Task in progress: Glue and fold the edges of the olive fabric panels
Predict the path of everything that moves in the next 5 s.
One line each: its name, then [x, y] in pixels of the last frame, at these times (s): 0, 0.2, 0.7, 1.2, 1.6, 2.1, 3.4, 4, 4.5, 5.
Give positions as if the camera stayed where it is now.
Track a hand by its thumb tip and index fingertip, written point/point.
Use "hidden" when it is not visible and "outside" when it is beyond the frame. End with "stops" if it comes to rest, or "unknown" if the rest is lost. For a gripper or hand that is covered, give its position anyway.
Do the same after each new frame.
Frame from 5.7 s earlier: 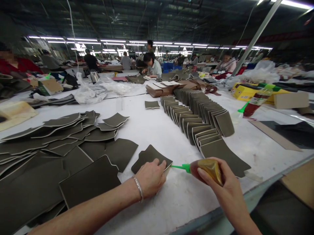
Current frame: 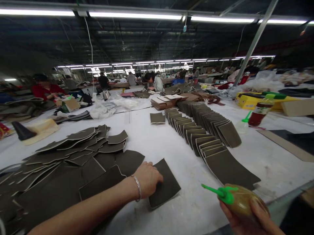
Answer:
amber glue bottle with green nozzle: [240, 202] [242, 199] [229, 194] [219, 191] [206, 184] [202, 181] [200, 193] [199, 197] [192, 206] [197, 199]
olive fabric panel: [162, 183] [161, 180] [156, 172] stops
left hand: [156, 184]/[163, 184] [173, 200]/[171, 171] [164, 189]/[164, 180] [166, 188]/[167, 178] [164, 177]/[171, 173] [166, 179]/[170, 174] [166, 179]/[171, 170] [165, 177]/[171, 170] stops
right hand: [249, 196]/[242, 191] [250, 193]/[242, 189] [229, 191]/[229, 183] [216, 189]/[221, 178] [200, 182]/[208, 172] [194, 180]/[204, 169] [196, 187]/[202, 180] [195, 191]/[202, 186] [190, 199]/[197, 190] [194, 193]/[199, 185]

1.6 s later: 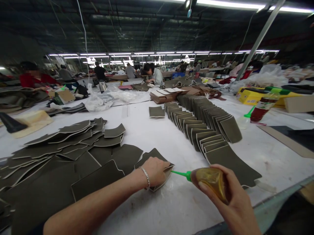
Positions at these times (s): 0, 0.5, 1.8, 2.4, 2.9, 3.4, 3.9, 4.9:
amber glue bottle with green nozzle: [209, 181] [204, 178] [200, 190] [200, 195] [193, 204] [197, 196] [198, 193] [201, 186]
left hand: [163, 173]/[170, 169] [165, 174]/[169, 169] [165, 174]/[170, 165] [164, 173]/[170, 165] [164, 173]/[170, 165] [164, 172]/[170, 165] [158, 168]/[170, 163] [164, 171]/[170, 164]
right hand: [203, 179]/[210, 168] [196, 177]/[206, 165] [197, 184]/[203, 176] [196, 189]/[203, 182] [191, 197]/[197, 187] [195, 190]/[200, 182] unknown

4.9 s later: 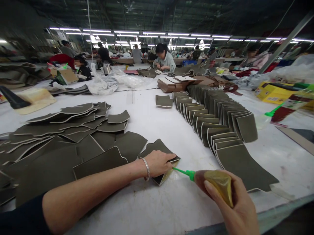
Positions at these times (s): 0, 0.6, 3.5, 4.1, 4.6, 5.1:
amber glue bottle with green nozzle: [212, 185] [208, 197] hidden hidden [313, 229] [226, 174]
olive fabric panel: [159, 159] [159, 160] [165, 104] stops
olive fabric panel: [119, 117] [119, 117] [145, 113] [166, 157] [161, 155] [162, 156]
left hand: [169, 163]/[176, 156] [169, 162]/[176, 155] [140, 113]/[143, 116] [167, 175]/[169, 169] [169, 161]/[175, 155] [172, 159]/[180, 161]
right hand: [208, 179]/[217, 173] [204, 189]/[209, 183] unknown

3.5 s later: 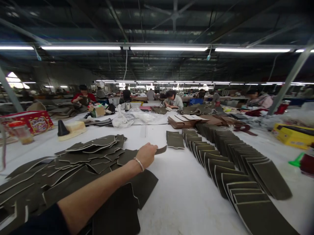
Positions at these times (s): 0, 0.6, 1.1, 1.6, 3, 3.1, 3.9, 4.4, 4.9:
amber glue bottle with green nozzle: hidden hidden outside outside [236, 233] [237, 233] outside outside outside
olive fabric panel: [157, 150] [178, 204] [172, 200] stops
left hand: [153, 151]/[156, 153] [179, 230]/[181, 221] [181, 209]/[187, 203] [184, 208]/[193, 212] [187, 211]/[193, 204] [187, 211]/[193, 205] [186, 210]/[193, 203] [185, 210]/[192, 201] [185, 209]/[192, 200]

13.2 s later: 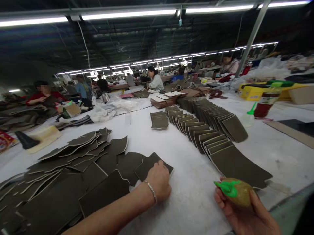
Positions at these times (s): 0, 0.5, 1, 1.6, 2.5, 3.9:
amber glue bottle with green nozzle: [236, 193] [224, 187] [199, 175] [196, 176] [200, 176] [196, 189]
left hand: [165, 184]/[164, 174] [161, 174]/[163, 176] [162, 173]/[169, 171] [163, 176]/[169, 172] [164, 175]/[169, 171] [164, 174]/[170, 168]
right hand: [246, 186]/[231, 180] [232, 184]/[226, 177] [193, 175]/[202, 163] [188, 175]/[198, 164] [192, 175]/[204, 166] [188, 188]/[197, 179]

